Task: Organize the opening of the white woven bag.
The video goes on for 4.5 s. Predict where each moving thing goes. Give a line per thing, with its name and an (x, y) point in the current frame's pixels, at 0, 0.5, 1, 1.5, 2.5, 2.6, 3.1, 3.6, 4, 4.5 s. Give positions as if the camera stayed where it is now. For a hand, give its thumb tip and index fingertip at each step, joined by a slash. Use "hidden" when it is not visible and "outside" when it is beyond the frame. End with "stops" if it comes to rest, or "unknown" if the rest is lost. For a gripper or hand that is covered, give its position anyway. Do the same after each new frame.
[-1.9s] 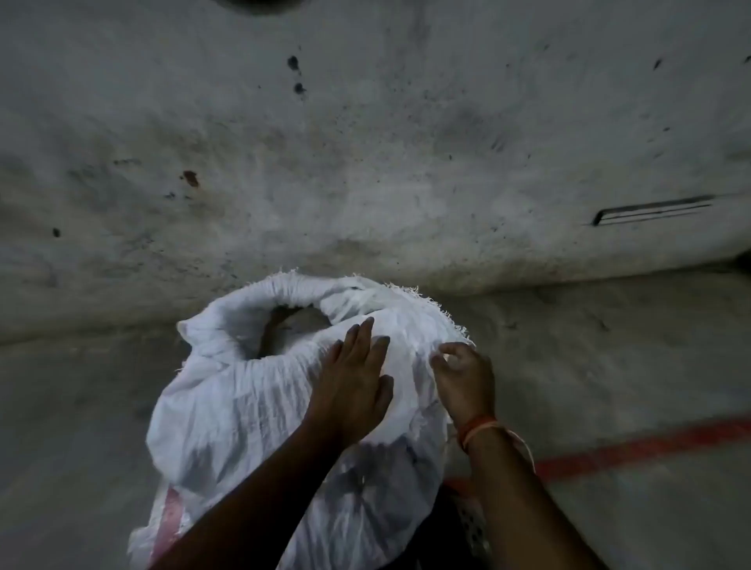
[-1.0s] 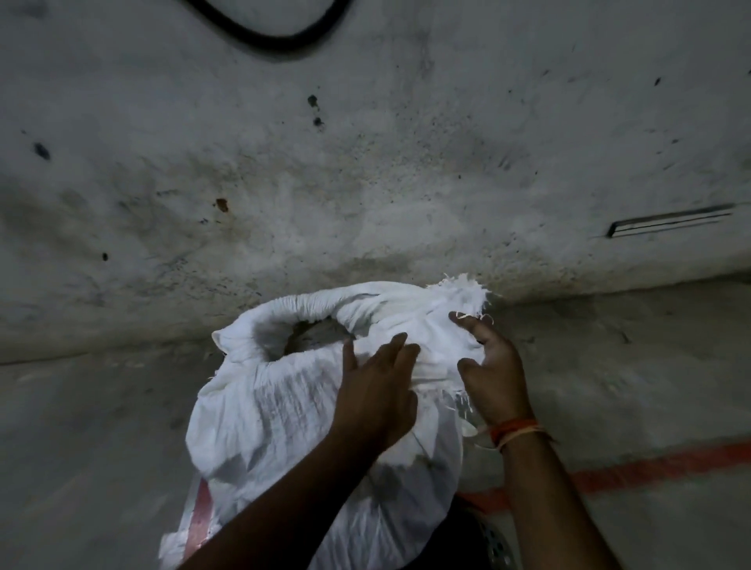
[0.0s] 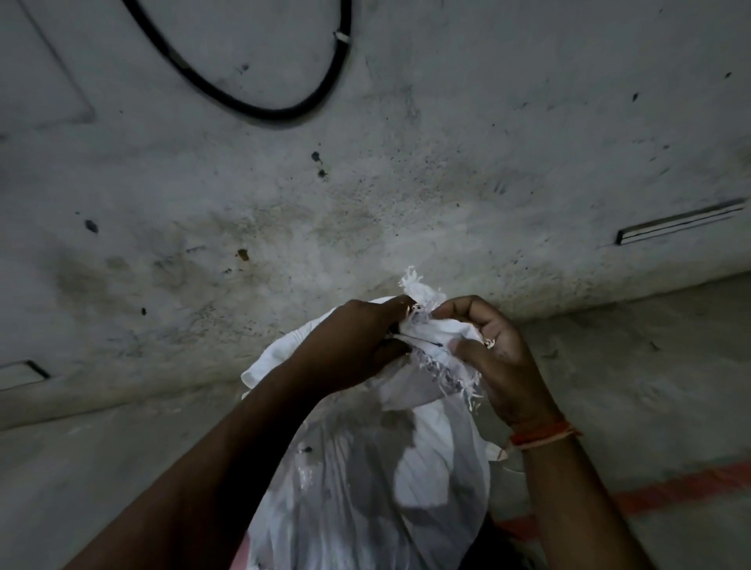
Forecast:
white woven bag: (375, 447) (320, 428) (297, 466) (291, 476) (316, 442) (318, 447) (302, 459) (312, 454) (310, 458) (307, 447)
left hand: (410, 339)/(408, 320) (353, 250)/(348, 246) (336, 308)/(335, 268) (289, 277)/(301, 265) (295, 296)/(299, 291) (295, 288)/(302, 291) (304, 301)/(313, 277) (305, 348)/(323, 318) (343, 359)/(350, 330) (321, 310)/(319, 296)
right hand: (450, 341)/(436, 315) (388, 275)/(391, 231) (391, 257)/(384, 235) (357, 304)/(381, 245) (401, 293)/(388, 257) (393, 287)/(383, 256) (300, 311)/(294, 277) (363, 307)/(376, 274) (351, 328)/(356, 294) (398, 312)/(374, 280)

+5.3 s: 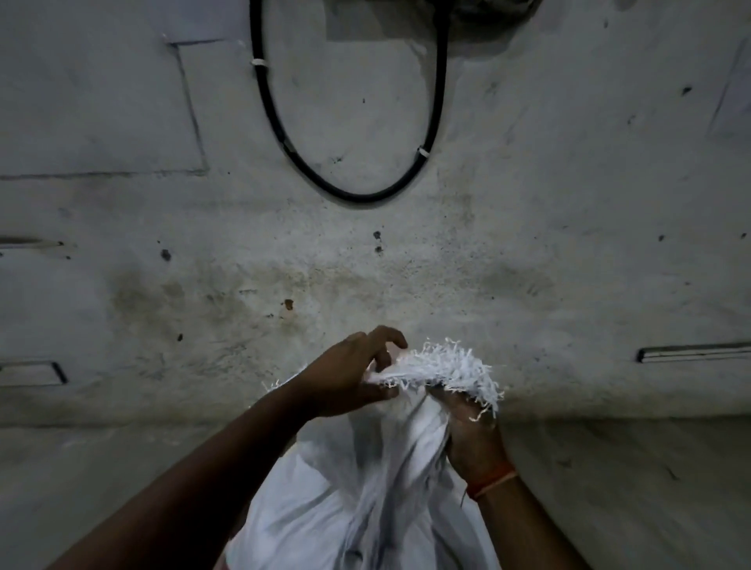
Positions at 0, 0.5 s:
left hand: (398, 385)/(398, 352) (394, 395)/(395, 381)
right hand: (427, 384)/(423, 370) (455, 390)/(450, 387)

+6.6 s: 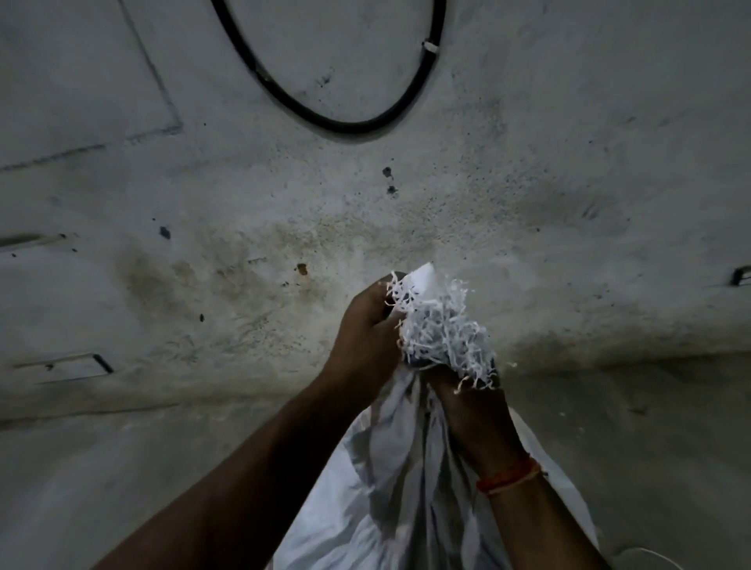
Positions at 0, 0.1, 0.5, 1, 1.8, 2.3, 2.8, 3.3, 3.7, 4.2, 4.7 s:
white woven bag: (411, 470) (409, 475) (391, 457) (390, 473) (389, 443) (396, 459) (406, 462) (394, 459) (415, 460) (402, 509) (406, 507)
left hand: (417, 309)/(434, 298) (425, 300)/(435, 286) (330, 319)/(330, 302) (368, 355)/(380, 332) (353, 260)/(355, 251) (432, 361)/(399, 267) (392, 346)/(390, 305) (458, 498)/(377, 378) (419, 380)/(403, 365) (421, 383)/(409, 372) (422, 439)/(399, 405)

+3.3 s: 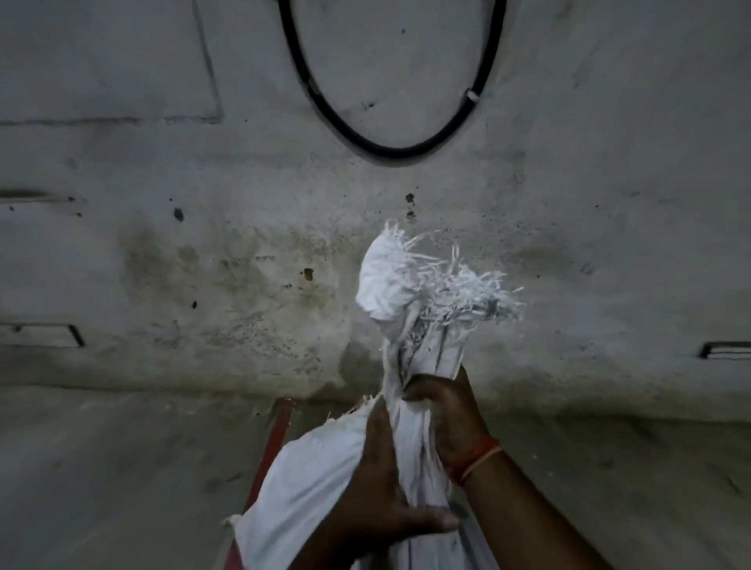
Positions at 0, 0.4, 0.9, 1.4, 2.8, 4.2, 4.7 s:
white woven bag: (405, 470) (433, 483) (403, 531) (396, 539) (381, 539) (379, 526) (415, 532)
left hand: (467, 515)/(393, 390) (430, 397)/(413, 381) (430, 401)/(418, 389) (424, 455)/(402, 420) (417, 459)/(413, 461) (419, 452)/(407, 435) (428, 432)/(425, 427)
right hand: (405, 391)/(406, 343) (422, 369)/(415, 360) (388, 492)/(402, 407) (390, 446)/(392, 431) (381, 409)/(389, 403) (396, 415)/(397, 415) (405, 400)/(398, 395)

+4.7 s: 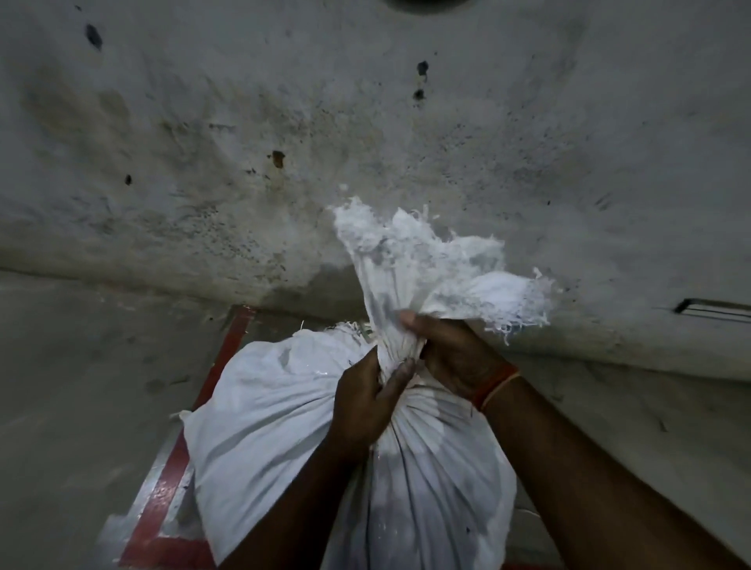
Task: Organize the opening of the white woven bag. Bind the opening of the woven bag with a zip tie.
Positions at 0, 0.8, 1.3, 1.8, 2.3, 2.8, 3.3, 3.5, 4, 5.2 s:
white woven bag: (370, 447) (360, 444) (323, 419) (323, 419) (323, 419) (323, 419) (323, 419) (323, 419) (353, 436) (343, 417)
white zip tie: (554, 532) (554, 532) (554, 532) (554, 532) (554, 532) (564, 535) (630, 436) (617, 386) (524, 346) (535, 342)
left hand: (410, 359)/(405, 352) (395, 347)/(377, 335) (463, 393)/(455, 358) (605, 498)/(617, 478) (566, 541)/(558, 528) (559, 568)/(545, 554) (617, 506)/(614, 490) (591, 466)/(597, 450) (421, 389)/(370, 375) (389, 324)/(397, 316)
right hand: (391, 319)/(380, 313) (411, 375)/(439, 342) (498, 404)/(507, 377) (636, 487)/(626, 472) outside outside (647, 535)/(651, 527) (636, 492)/(645, 490) (533, 463)/(545, 457) (528, 400)/(521, 406)

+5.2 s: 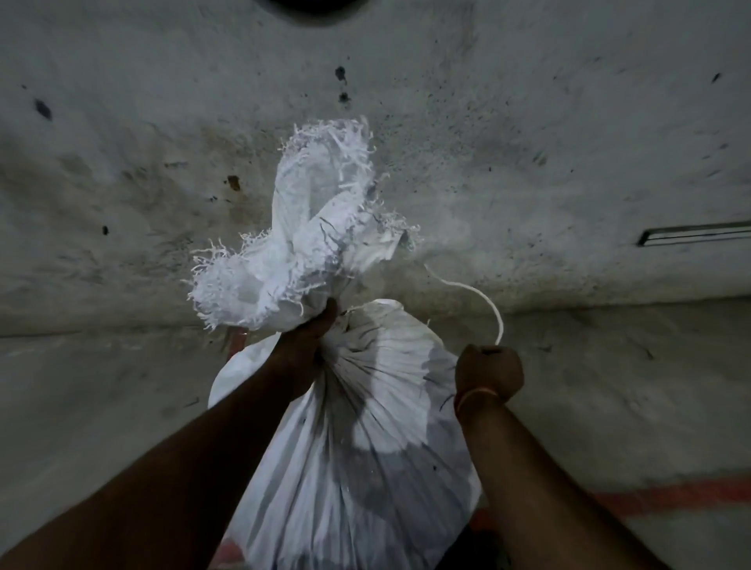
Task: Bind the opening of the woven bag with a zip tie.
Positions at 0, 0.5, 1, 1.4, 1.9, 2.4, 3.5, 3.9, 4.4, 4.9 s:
white woven bag: (346, 405) (346, 421) (351, 414) (348, 418) (353, 424) (348, 430) (376, 423) (381, 425) (373, 423) (372, 427)
white zip tie: (485, 297) hidden hidden hidden hidden hidden (355, 371) (362, 374) stops
right hand: (477, 347)/(475, 355) (366, 327)/(370, 324) (348, 344)/(351, 343) (327, 388)/(335, 377) (336, 390)/(341, 374) (342, 399)/(349, 403) (363, 403)/(370, 376) (378, 399)/(373, 374) (381, 393)/(376, 370) (371, 391)/(370, 369)

